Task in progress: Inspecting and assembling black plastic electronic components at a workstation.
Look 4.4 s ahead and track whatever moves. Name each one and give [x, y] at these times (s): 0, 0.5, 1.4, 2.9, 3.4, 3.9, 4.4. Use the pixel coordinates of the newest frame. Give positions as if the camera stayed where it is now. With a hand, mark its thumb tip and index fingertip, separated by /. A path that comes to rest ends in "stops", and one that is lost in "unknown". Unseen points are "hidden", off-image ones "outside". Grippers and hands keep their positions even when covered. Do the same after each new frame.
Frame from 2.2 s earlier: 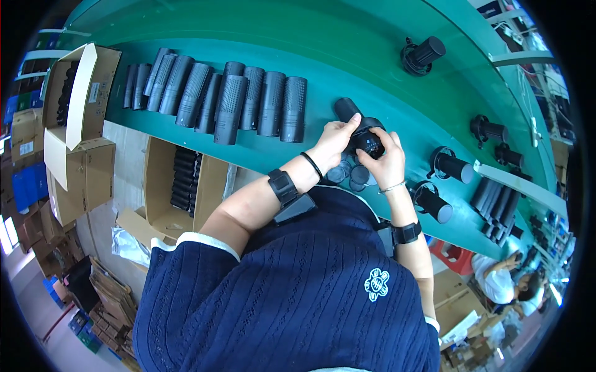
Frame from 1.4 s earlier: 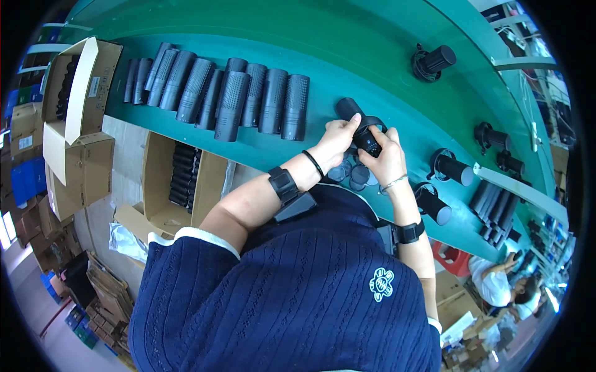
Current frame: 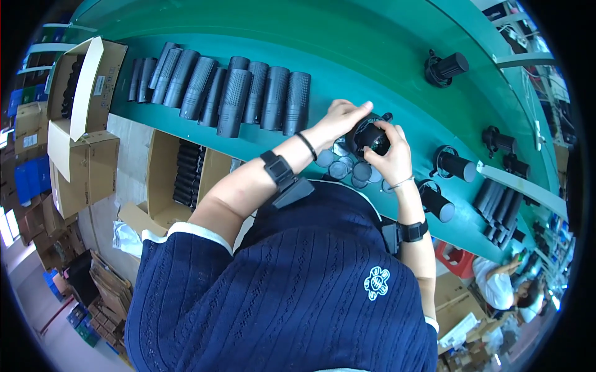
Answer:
left hand: [370, 110]/[360, 117] [381, 120]/[368, 122] [383, 120]/[366, 128] [368, 124]/[347, 133] [369, 118]/[358, 123] [379, 117]/[366, 120] [359, 109]/[342, 107]
right hand: [370, 150]/[377, 127] [373, 157]/[368, 135] [369, 153]/[378, 126] [369, 155]/[373, 127] [365, 156]/[373, 129] [371, 157]/[360, 139] [367, 159]/[366, 138]

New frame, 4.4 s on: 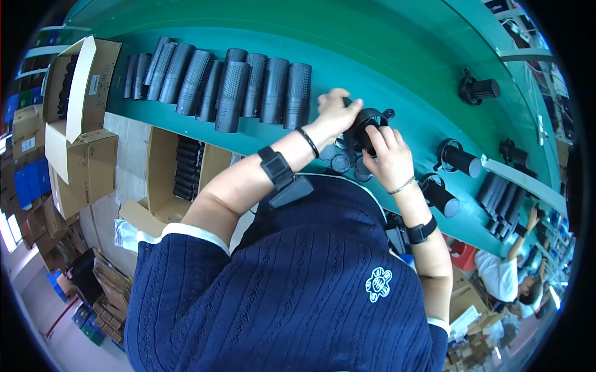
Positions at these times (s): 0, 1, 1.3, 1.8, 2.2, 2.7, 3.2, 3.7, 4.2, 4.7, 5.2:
black cylindrical microphone body with ring mount: [366, 126] [392, 113] [408, 121] [413, 130] [442, 58] [450, 59] stops
black cylindrical microphone body with ring mount: [441, 196] [441, 196] [441, 196] [441, 196] [441, 196] [446, 205] [414, 153] [401, 123] [388, 122] [389, 124] [383, 130]
left hand: [361, 100]/[344, 98] [388, 126]/[378, 82] [392, 143]/[397, 101] unknown
right hand: [370, 152]/[369, 130] [382, 150]/[401, 127] [394, 143]/[421, 128] [408, 149]/[432, 137] [416, 191]/[418, 186] [442, 213]/[460, 203] [441, 162]/[461, 130] [394, 172]/[412, 140] [398, 160]/[419, 134] [390, 161]/[407, 133] [392, 165]/[405, 131]

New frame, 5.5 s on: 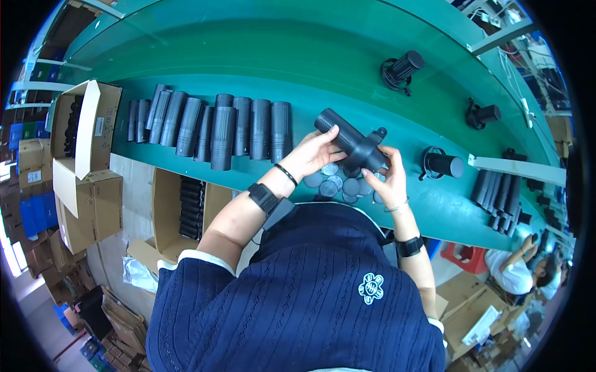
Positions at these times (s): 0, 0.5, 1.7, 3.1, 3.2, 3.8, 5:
black cylindrical microphone body with ring mount: [352, 142] [351, 149] [346, 139] [357, 51] stops
black cylindrical microphone body with ring mount: [442, 165] [442, 165] [442, 165] [389, 144] [387, 142] [368, 138] [375, 136]
left hand: [334, 127]/[342, 126] [348, 136]/[348, 152] [332, 121]/[353, 127] [391, 158]/[388, 136] [390, 156]/[386, 135] [365, 146]/[373, 127] [383, 145]/[372, 113]
right hand: [364, 172]/[378, 148] [355, 169]/[363, 144] [357, 168]/[370, 141] [407, 141]/[412, 114] [404, 140]/[410, 113] [374, 183]/[386, 152] [392, 164]/[376, 155]

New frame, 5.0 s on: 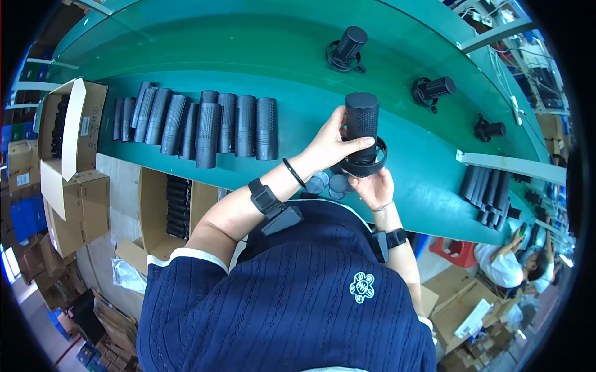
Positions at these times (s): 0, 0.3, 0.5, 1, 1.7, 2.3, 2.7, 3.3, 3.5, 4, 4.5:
black cylindrical microphone body with ring mount: [363, 133] [362, 135] [356, 132] [362, 140] [299, 34] [368, 117] stops
crumpled newspaper sheet: hidden hidden hidden hidden [362, 314] [362, 314] [360, 294] [360, 358] [311, 366] [227, 354] [118, 297]
left hand: [372, 142]/[360, 110] [372, 150]/[359, 112] [371, 145]/[354, 110] [370, 153]/[360, 119] [299, 33]/[278, 20] [378, 230]/[380, 228] [361, 302]/[361, 302] [350, 335]/[363, 317] [324, 351]/[336, 345] [222, 341]/[217, 343] [210, 336]/[210, 336]
right hand: [381, 161]/[364, 152] [378, 161]/[363, 152] [379, 163]/[362, 150] [375, 157]/[352, 153] [367, 220]/[359, 210] [346, 322]/[346, 318] [346, 303]/[349, 311] [327, 361]/[329, 362] [272, 363]/[274, 363] [215, 344]/[214, 341] [102, 287]/[99, 286]

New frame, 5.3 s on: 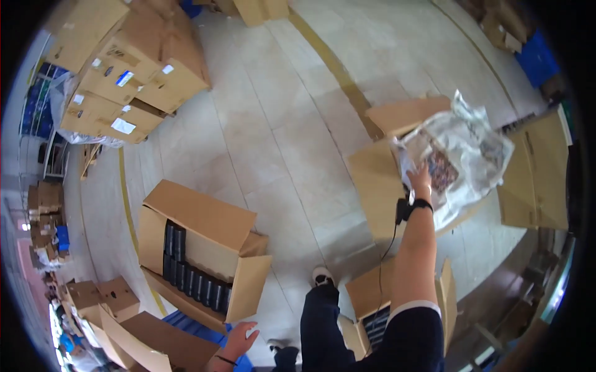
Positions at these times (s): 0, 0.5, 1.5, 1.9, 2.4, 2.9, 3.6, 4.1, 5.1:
crumpled newspaper sheet: [456, 160] hidden hidden hidden hidden hidden [137, 352] hidden hidden
black cylindrical microphone body with ring mount: hidden hidden hidden hidden hidden hidden [169, 371] outside outside
black cylindrical microphone body with ring mount: hidden hidden hidden hidden hidden hidden [151, 357] outside outside
left hand: [257, 333]/[254, 325] [235, 367]/[231, 360] outside outside [172, 353]/[168, 350] [175, 369]/[173, 365] outside/[169, 371] outside outside
right hand: [403, 167]/[421, 154] [326, 265]/[329, 256] outside [158, 360]/[156, 355] [173, 348]/[167, 343] [165, 343]/[158, 335] [157, 364]/[150, 355] outside outside

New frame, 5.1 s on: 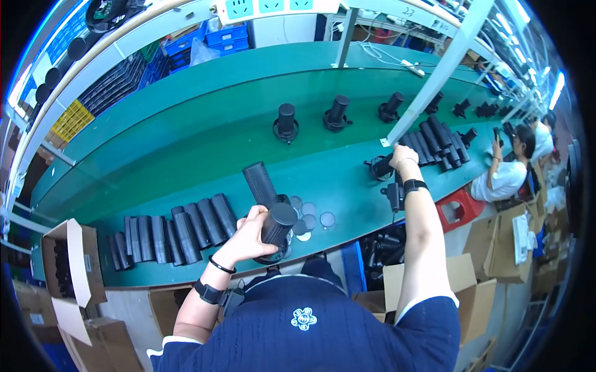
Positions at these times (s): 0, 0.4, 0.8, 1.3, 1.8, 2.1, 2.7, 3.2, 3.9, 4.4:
black cylindrical microphone body with ring mount: [277, 231] [292, 211] [299, 206] [284, 199] [256, 187] [258, 191] [261, 202] [260, 206] [261, 203] [264, 203]
black cylindrical microphone body with ring mount: [264, 189] [282, 178] [295, 173] [305, 167] stops
black cylindrical microphone body with ring mount: [395, 192] [371, 195] [350, 176] [360, 171] stops
left hand: [275, 250]/[274, 214] [297, 228]/[291, 198] [303, 222]/[300, 187] [289, 214]/[286, 188] [263, 188]/[256, 175] [248, 183]/[257, 182] [258, 192]/[259, 212] [252, 195]/[262, 206] [255, 186]/[261, 195] [260, 185]/[258, 196]
right hand: [395, 162]/[396, 151] [373, 169]/[379, 165] [345, 158]/[352, 151] [298, 167]/[302, 159] [302, 178]/[306, 153] [285, 205]/[285, 182] [274, 212]/[264, 194] [271, 212]/[261, 195] [271, 212]/[257, 199] [277, 208]/[258, 209]

